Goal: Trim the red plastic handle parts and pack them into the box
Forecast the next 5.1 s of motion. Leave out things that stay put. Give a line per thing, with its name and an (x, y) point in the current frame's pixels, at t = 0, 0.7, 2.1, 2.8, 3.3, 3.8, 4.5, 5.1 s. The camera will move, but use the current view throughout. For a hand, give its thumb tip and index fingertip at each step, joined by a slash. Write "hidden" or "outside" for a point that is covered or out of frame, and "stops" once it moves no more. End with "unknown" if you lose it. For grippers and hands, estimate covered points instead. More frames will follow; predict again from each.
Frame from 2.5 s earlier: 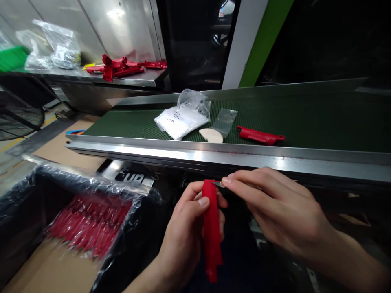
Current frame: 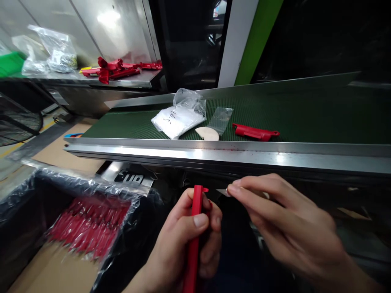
red plastic handle: (194, 240) (200, 251) (188, 194) (181, 191) (161, 205) (166, 206) (173, 207) (174, 205)
cream trimming knife: (231, 193) (234, 193) (207, 230) (233, 192) (271, 118) (298, 125) stops
small clear plastic bag: (221, 119) (221, 119) (221, 119) (221, 119) (221, 119) (222, 118) (206, 198) (202, 222)
left hand: (205, 217)/(209, 215) (202, 221)/(229, 227) (180, 167)/(193, 159) (172, 168)/(184, 159) (167, 185)/(166, 184) unknown
right hand: (252, 204)/(231, 188) (253, 203)/(234, 190) (231, 248)/(205, 238) (244, 203)/(223, 192) (262, 111)/(262, 109) (206, 134)/(212, 134) (216, 173)/(212, 167) (226, 208)/(224, 206)

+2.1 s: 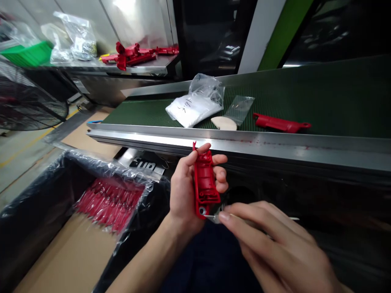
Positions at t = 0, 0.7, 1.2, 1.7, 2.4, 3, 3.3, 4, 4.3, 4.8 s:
red plastic handle: (205, 181) (197, 177) (175, 190) (180, 191) (188, 192) (188, 190) (188, 191) (215, 201) (208, 195) (241, 198)
cream trimming knife: (220, 218) (250, 185) (301, 110) (336, 117) stops
small clear plastic bag: (239, 109) (239, 109) (239, 109) (241, 107) (220, 188) (215, 210) (212, 220) (224, 206) (222, 195) (217, 193)
left hand: (197, 153)/(211, 146) (188, 154)/(200, 146) (182, 170)/(180, 171) unknown
right hand: (248, 237)/(222, 224) (266, 195)/(245, 180) (293, 98)/(292, 95) (223, 123)/(229, 123) (235, 161)/(231, 155) (242, 199)/(239, 197) (231, 206)/(220, 210) (226, 198)/(228, 205) (229, 201)/(229, 195) (264, 218)/(258, 209)

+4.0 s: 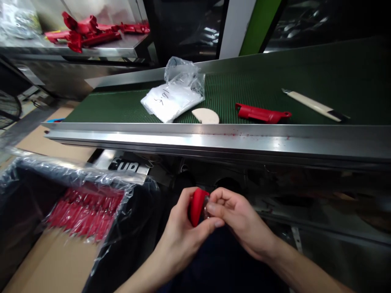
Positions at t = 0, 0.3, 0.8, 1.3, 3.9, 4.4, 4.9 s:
red plastic handle: (197, 206) (190, 198) (223, 200) (201, 214) hidden hidden hidden
small clear plastic bag: (208, 207) (206, 194) (200, 194) (199, 211) hidden hidden hidden
left hand: (218, 220)/(205, 202) (201, 202)/(195, 186) (191, 188)/(186, 190) (186, 195)/(190, 200) unknown
right hand: (208, 202)/(212, 207) (212, 203)/(212, 197) (247, 220)/(241, 213) (225, 233)/(212, 232) (243, 76)/(250, 78) (168, 91)/(171, 87) (175, 79)/(179, 75)

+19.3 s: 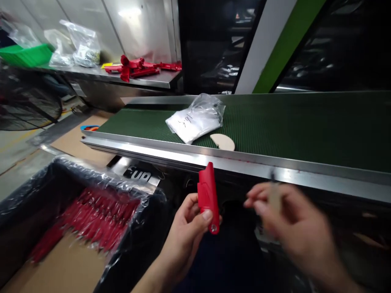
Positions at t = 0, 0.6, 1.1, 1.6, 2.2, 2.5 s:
cream trimming knife: hidden (240, 228) (238, 207) (230, 208) (229, 218) (225, 239)
red plastic handle: (208, 198) (219, 228) (214, 246) (215, 252) (213, 245) (210, 234)
left hand: (211, 211)/(210, 203) (215, 208)/(212, 193) (215, 224)/(220, 215) (211, 220)/(223, 217) (206, 210)/(218, 208) (204, 200)/(214, 198)

